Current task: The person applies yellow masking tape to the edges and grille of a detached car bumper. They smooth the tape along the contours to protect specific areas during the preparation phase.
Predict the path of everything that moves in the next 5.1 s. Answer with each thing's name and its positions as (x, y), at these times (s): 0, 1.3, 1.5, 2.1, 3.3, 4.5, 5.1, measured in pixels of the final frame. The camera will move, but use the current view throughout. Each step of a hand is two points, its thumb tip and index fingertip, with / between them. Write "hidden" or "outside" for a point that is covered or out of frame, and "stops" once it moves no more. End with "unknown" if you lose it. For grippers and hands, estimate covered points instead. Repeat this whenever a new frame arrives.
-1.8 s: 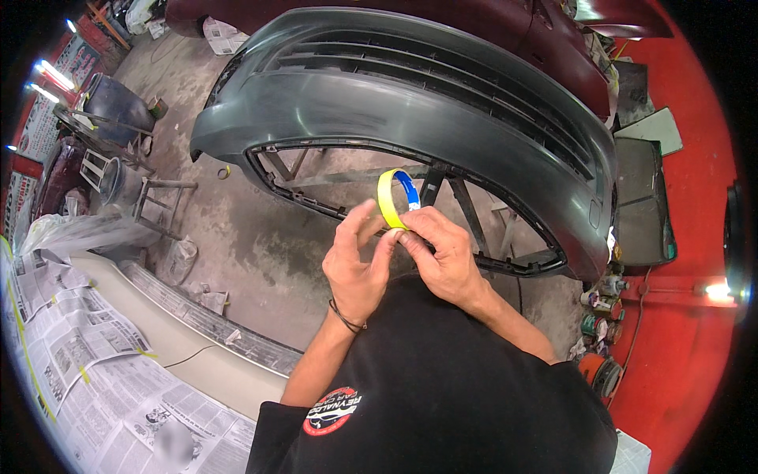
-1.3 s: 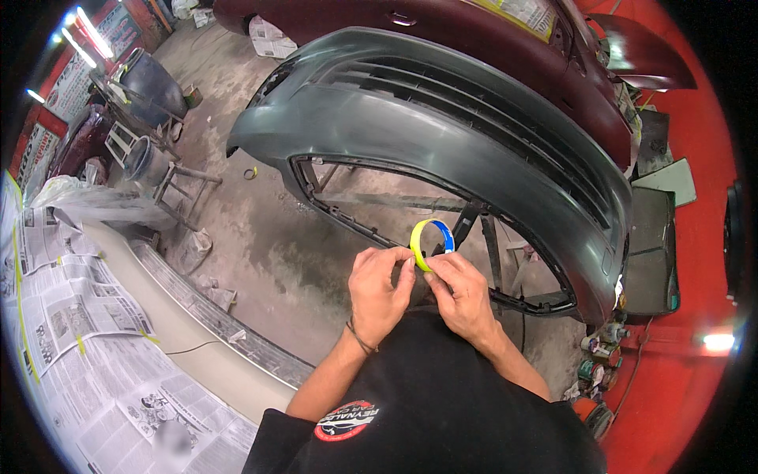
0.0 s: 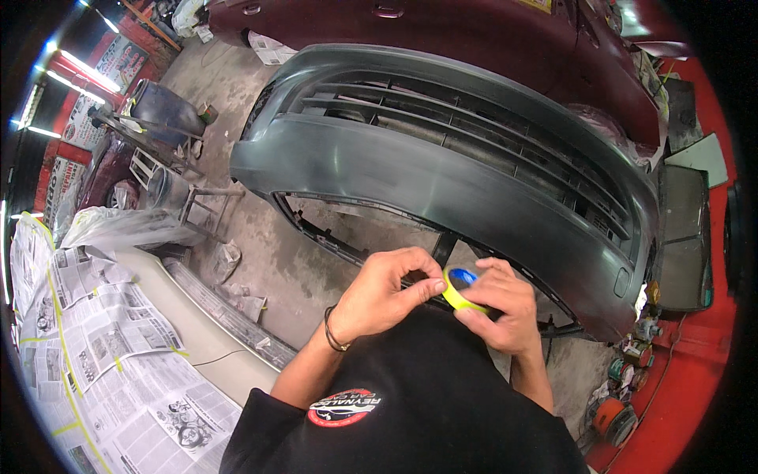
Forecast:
roll of yellow masking tape with blue core: (464, 290) (360, 5) (361, 11) (401, 109) stops
left hand: (443, 286)/(436, 281) (305, 114)/(303, 117) (303, 114)/(300, 116) (302, 122)/(300, 121) (289, 114)/(285, 99) (284, 128)/(290, 118) (298, 138)/(304, 121)
right hand: (459, 315)/(460, 299) (345, 17)/(356, 5) (344, 19)/(357, 11) (352, 98)/(356, 75) (310, 102)/(319, 99) (310, 108)/(318, 104) (312, 109)/(317, 104)

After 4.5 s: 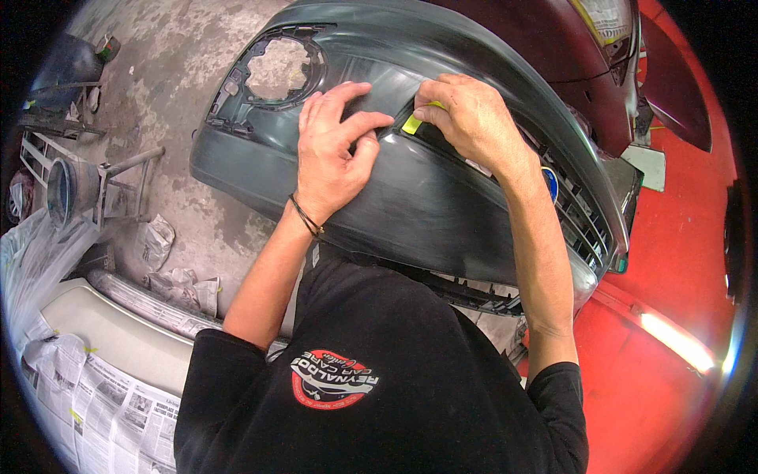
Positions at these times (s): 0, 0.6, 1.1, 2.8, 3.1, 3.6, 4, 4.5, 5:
left hand: (364, 133)/(384, 119) (388, 155)/(404, 131) (388, 153)/(404, 129) (402, 148)/(419, 112) (402, 148)/(420, 111) (404, 141)/(424, 104) (405, 137)/(425, 103) (408, 134)/(430, 97) (410, 133)/(432, 97)
right hand: (420, 111)/(426, 104) (426, 117)/(429, 106) (441, 108)/(451, 102) (456, 102)/(471, 97) (450, 91)/(468, 90) (447, 94)/(466, 95) (447, 95)/(465, 96) (447, 94)/(464, 96) (460, 113)/(468, 98)

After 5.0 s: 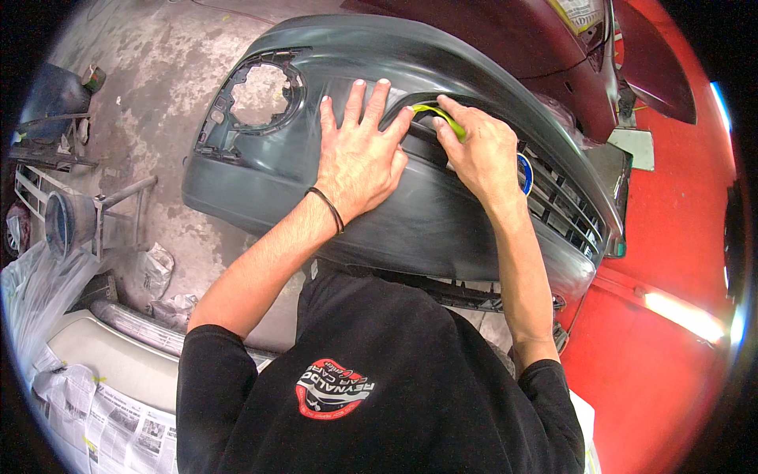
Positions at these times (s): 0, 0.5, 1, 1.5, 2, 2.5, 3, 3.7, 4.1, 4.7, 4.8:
left hand: (391, 145)/(409, 107) (391, 144)/(409, 107) (392, 143)/(410, 106) (393, 140)/(412, 104) (371, 130)/(389, 116) (389, 142)/(397, 115) (396, 138)/(409, 105) (402, 140)/(410, 104) (402, 138)/(415, 101) stops
right hand: (437, 120)/(444, 104) (436, 99)/(453, 105) (431, 98)/(449, 101) (431, 101)/(449, 107) (430, 101)/(448, 106) (429, 99)/(445, 105) (429, 99)/(444, 104) (428, 101)/(446, 106) (428, 100)/(445, 107) (448, 118)/(457, 107) (450, 115)/(461, 110)

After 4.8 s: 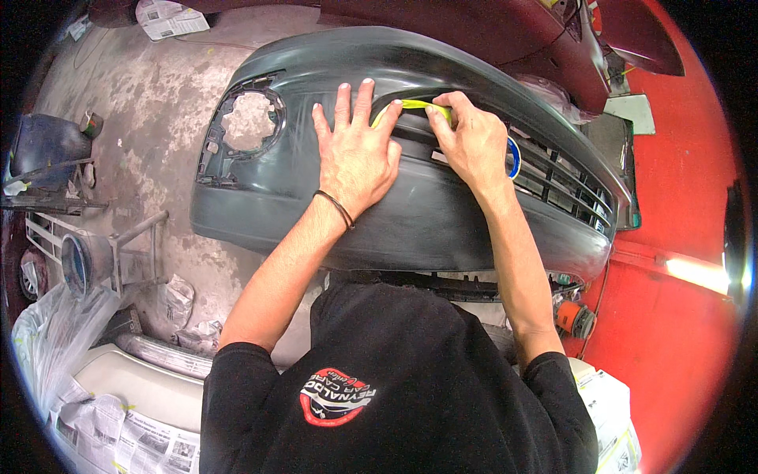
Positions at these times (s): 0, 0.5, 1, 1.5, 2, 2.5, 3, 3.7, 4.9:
left hand: (387, 140)/(396, 101) (383, 139)/(397, 101) (388, 135)/(405, 99) (390, 136)/(398, 99) (390, 129)/(389, 99) (375, 136)/(379, 109) (369, 135)/(370, 112) (407, 111)/(419, 71) (409, 129)/(411, 97)
right hand: (429, 110)/(440, 104) (425, 95)/(440, 99) (425, 95)/(440, 102) (430, 96)/(443, 102) (426, 95)/(439, 100) (425, 93)/(439, 97) (423, 93)/(438, 96) (427, 99)/(438, 100) (444, 94)/(457, 102)

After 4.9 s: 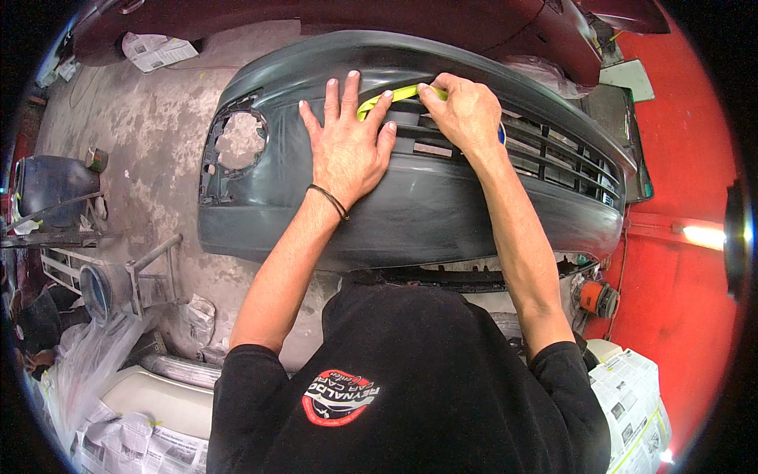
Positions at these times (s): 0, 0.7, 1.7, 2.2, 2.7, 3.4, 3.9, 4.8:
roll of yellow masking tape with blue core: (501, 134) hidden (489, 115) (491, 94) (485, 87) (486, 89) (496, 91) (497, 96)
right hand: (419, 85)/(436, 91) (425, 90)/(440, 88) (475, 129)/(486, 121) (492, 100)/(481, 89) (483, 96)/(470, 81) (483, 100)/(476, 91) (487, 101)/(471, 85) (488, 106)/(472, 88)

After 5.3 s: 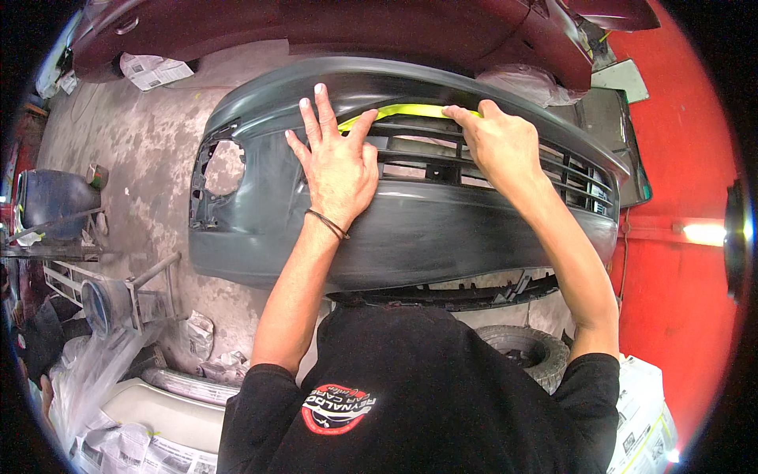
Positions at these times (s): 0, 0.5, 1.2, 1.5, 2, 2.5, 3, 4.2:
left hand: (359, 145)/(370, 111) (360, 147)/(370, 111) (360, 147)/(370, 110) (369, 147)/(377, 110) (395, 139)/(404, 105) (380, 103)/(375, 62) (406, 146)/(386, 110) (418, 144)/(405, 106)

